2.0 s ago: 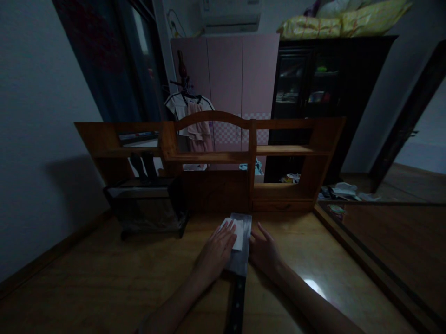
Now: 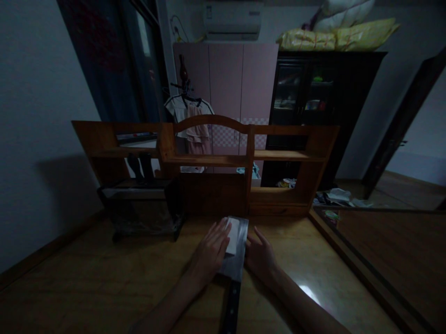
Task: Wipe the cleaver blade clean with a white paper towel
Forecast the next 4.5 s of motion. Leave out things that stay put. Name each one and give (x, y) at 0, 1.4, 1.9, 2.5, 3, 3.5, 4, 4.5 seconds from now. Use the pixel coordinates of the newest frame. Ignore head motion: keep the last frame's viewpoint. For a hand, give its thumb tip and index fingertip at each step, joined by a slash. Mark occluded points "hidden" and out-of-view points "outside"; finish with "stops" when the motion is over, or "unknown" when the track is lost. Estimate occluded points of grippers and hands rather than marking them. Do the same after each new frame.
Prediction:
white paper towel: (231, 234) (234, 240) (241, 255) (228, 237) (238, 252) (228, 240) (236, 248) (237, 248)
left hand: (229, 241)/(235, 226) (233, 247)/(240, 235) (240, 257)/(250, 245) (226, 241)/(230, 228) (237, 252)/(246, 241) (227, 242)/(234, 230) (233, 249)/(243, 239) (233, 251)/(243, 237)

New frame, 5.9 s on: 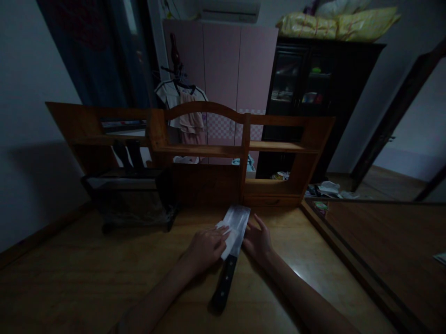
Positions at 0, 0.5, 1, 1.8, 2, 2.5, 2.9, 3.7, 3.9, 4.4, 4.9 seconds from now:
white paper towel: (226, 241) (235, 260) (223, 257) (234, 254) (226, 255) (218, 256) (218, 255) (237, 244) (237, 245) (223, 230) (235, 239)
left hand: (226, 241)/(234, 234) (231, 259)/(247, 256) (226, 247)/(233, 252) (232, 251)/(243, 258) (228, 244)/(237, 256) (220, 237)/(227, 250) (219, 237)/(229, 245) (234, 252)/(245, 239) (233, 253)/(246, 240) (230, 242)/(233, 224) (235, 251)/(242, 233)
right hand: (253, 216)/(245, 218) (254, 216)/(247, 218) (254, 217)/(246, 217) (254, 217)/(246, 217) (254, 217)/(246, 217) (254, 217)/(247, 217) (255, 217)/(247, 217) (254, 217)/(246, 216) (254, 217)/(247, 217) (252, 217)/(244, 217) (244, 220)/(236, 219)

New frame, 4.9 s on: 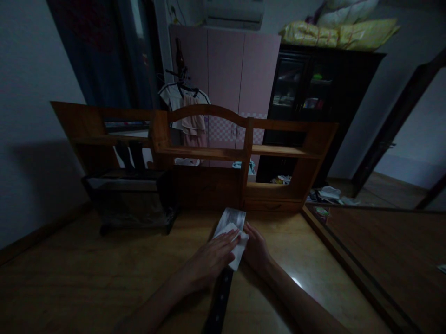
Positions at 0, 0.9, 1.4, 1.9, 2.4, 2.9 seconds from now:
white paper towel: (236, 245) (220, 228) (229, 237) (225, 229) stops
steel cleaver with black handle: (226, 261) (223, 265) (220, 275) (219, 276) (218, 281) (219, 280)
left hand: (235, 258)/(243, 238) (228, 244)/(226, 222) (230, 246)/(236, 229) (226, 237)/(227, 220) stops
right hand: (245, 225)/(237, 224) (243, 225)/(231, 227) (240, 226)/(225, 231) (237, 228)/(224, 234) (237, 229)/(223, 239) (236, 230)/(225, 238)

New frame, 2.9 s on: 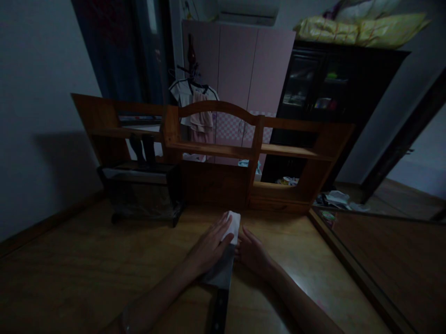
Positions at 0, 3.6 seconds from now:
steel cleaver with black handle: (223, 276) (224, 266)
left hand: (232, 236)/(233, 218) (234, 262)/(238, 226)

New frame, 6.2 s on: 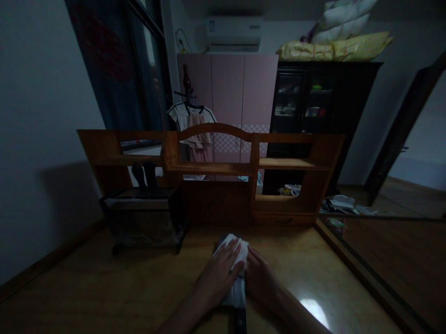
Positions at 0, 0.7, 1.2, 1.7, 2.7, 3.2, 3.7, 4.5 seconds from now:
white paper towel: (237, 249) (240, 256) (234, 246) (226, 242) (242, 247) (230, 243) (240, 247) (243, 250)
steel cleaver with black handle: (236, 292) (234, 280) (234, 288) (231, 285) (230, 288) (230, 290) (231, 293) (231, 294)
left hand: (241, 265)/(243, 245) (245, 272)/(252, 251) (241, 260)/(242, 240) (228, 249)/(231, 237) (241, 257)/(244, 238) (231, 252)/(234, 239) (241, 258)/(245, 241) (244, 264)/(250, 248)

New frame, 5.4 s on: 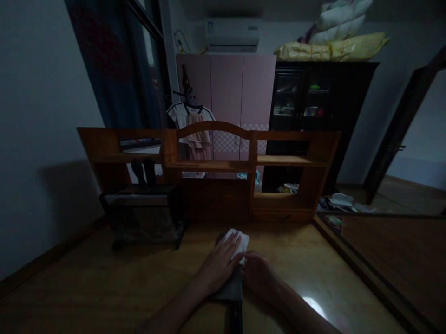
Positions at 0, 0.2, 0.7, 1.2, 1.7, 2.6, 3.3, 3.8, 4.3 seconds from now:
white paper towel: (238, 242) (234, 241) (225, 239) (241, 246) (240, 247) (236, 242) (232, 243) (231, 237) (240, 248)
left hand: (241, 257)/(244, 238) (237, 252)/(239, 235) (232, 250)/(234, 237) (243, 254)/(246, 235) (242, 256)/(247, 242) (237, 248)/(240, 232) (236, 250)/(238, 237) (234, 245)/(234, 228) (241, 255)/(248, 243)
right hand: (243, 255)/(241, 257) (243, 253)/(241, 256) (243, 253)/(238, 254) (245, 251)/(238, 251) (249, 245)/(239, 247) (251, 244)/(241, 245) (252, 244)/(242, 245) stops

